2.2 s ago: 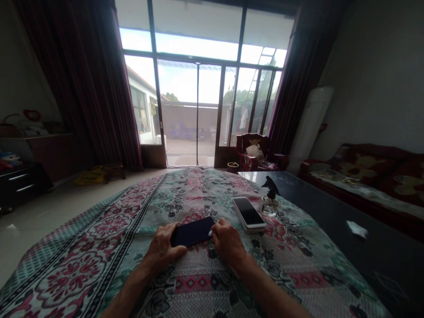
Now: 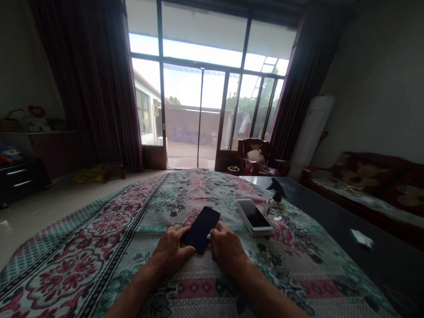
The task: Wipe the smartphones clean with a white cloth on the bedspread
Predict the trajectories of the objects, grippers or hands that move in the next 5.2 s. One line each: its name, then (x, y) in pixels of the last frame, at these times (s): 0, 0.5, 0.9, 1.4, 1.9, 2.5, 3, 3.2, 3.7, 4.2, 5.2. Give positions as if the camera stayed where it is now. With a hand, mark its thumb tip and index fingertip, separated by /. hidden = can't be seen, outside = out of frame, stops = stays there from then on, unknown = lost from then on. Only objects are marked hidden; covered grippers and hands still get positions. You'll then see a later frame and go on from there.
white wiping cloth: (209, 236) (206, 240) (205, 243) (206, 236) (207, 233) (208, 239) (205, 247) (207, 249) (197, 250) (209, 248) (202, 247)
right hand: (215, 236)/(212, 241) (211, 241)/(209, 246) (211, 244)/(206, 247) (212, 234)/(209, 239) (214, 231)/(211, 238) (213, 239)/(209, 242) (211, 248)/(208, 254) (212, 247)/(211, 255) (201, 249)/(202, 258) (214, 246)/(210, 254) (206, 251)/(206, 257)

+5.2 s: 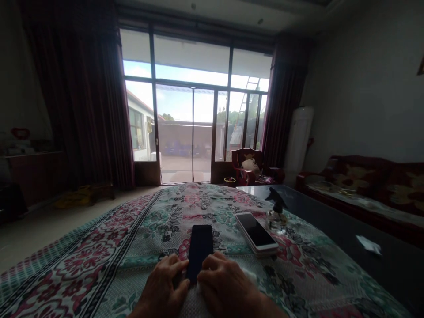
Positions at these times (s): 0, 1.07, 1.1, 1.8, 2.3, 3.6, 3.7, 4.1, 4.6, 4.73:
white wiping cloth: (199, 279) (203, 289) (203, 287) (193, 281) (200, 272) (207, 264) (207, 263) (199, 265) stops
left hand: (184, 279)/(192, 267) (185, 279)/(192, 267) (186, 279)/(192, 267) (185, 277)/(192, 269) (184, 279)/(191, 267) (185, 278)/(192, 266) (184, 278)/(193, 266) (183, 278)/(192, 267) (190, 231)/(198, 224) (193, 229)/(200, 222)
right hand: (204, 284)/(205, 293) (206, 280)/(204, 289) (208, 279)/(203, 282) (197, 271)/(198, 282) (205, 263)/(205, 275) (211, 258)/(212, 267) (211, 255)/(212, 264) (203, 260)/(202, 268) (206, 256)/(205, 266) (206, 256)/(206, 266)

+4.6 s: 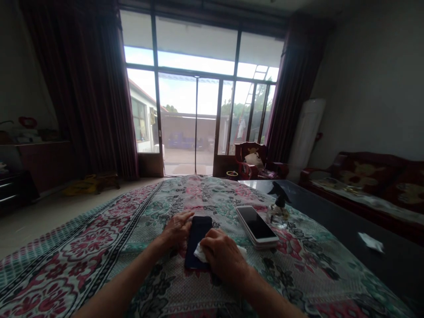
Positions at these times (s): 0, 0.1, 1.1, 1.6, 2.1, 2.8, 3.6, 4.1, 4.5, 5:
white wiping cloth: (200, 253) (200, 251) (193, 246) (191, 269) (192, 252) (195, 250) (195, 267) (197, 250) (200, 261) (196, 256)
left hand: (190, 221)/(198, 215) (193, 219)/(200, 213) (185, 237)/(191, 220) (185, 237)/(191, 219) (186, 238)/(192, 221) (189, 233)/(193, 217) stops
right hand: (205, 246)/(204, 255) (205, 245)/(205, 255) (196, 240)/(197, 249) (196, 261)/(199, 271) (196, 246)/(197, 257) (198, 243)/(198, 252) (199, 267)/(199, 272) (200, 251)/(201, 256) (204, 261)/(203, 267) (200, 258)/(198, 261)

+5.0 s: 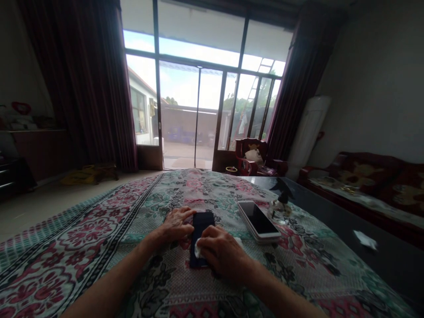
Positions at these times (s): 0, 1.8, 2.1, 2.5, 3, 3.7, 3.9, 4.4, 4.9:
white wiping cloth: (198, 249) (210, 253) (208, 238) (202, 252) (207, 235) (196, 240) (194, 253) (196, 237) (194, 243)
right hand: (202, 251)/(199, 255) (216, 253)/(219, 262) (212, 236)/(214, 245) (208, 254)/(209, 261) (212, 238)/(210, 242) (202, 242)/(198, 246) (204, 254)/(199, 260) (202, 241)/(195, 240) (201, 241)/(196, 244)

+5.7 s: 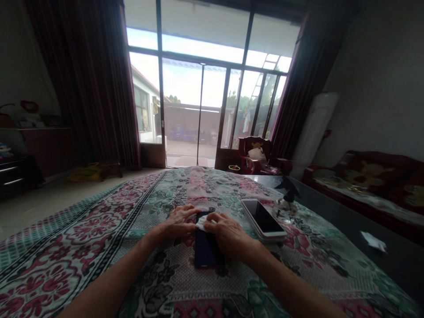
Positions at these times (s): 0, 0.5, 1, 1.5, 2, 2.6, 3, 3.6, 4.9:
white wiping cloth: (202, 223) (199, 220) (201, 218) (201, 220) (201, 222) (203, 219) (209, 215) (208, 220) (203, 232)
right hand: (213, 234)/(203, 234) (211, 230)/(205, 232) (210, 226)/(204, 226) (208, 227)/(205, 229) (209, 229)/(206, 232) (211, 225)/(206, 227) (217, 222)/(215, 227) (217, 223)/(215, 228) (211, 235)/(211, 240)

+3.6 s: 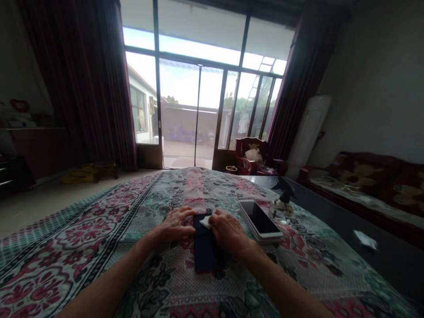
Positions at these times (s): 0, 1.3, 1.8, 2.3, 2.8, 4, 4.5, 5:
white wiping cloth: (205, 222) (200, 234) (201, 232) (201, 230) (198, 235) (199, 235) (200, 241) (201, 232)
right hand: (215, 224)/(213, 229) (208, 236)/(208, 242) (208, 235)/(209, 241) (208, 230)/(209, 237) (206, 237)/(206, 241) (208, 235)/(207, 242) (211, 242)/(203, 244) (210, 234)/(208, 239)

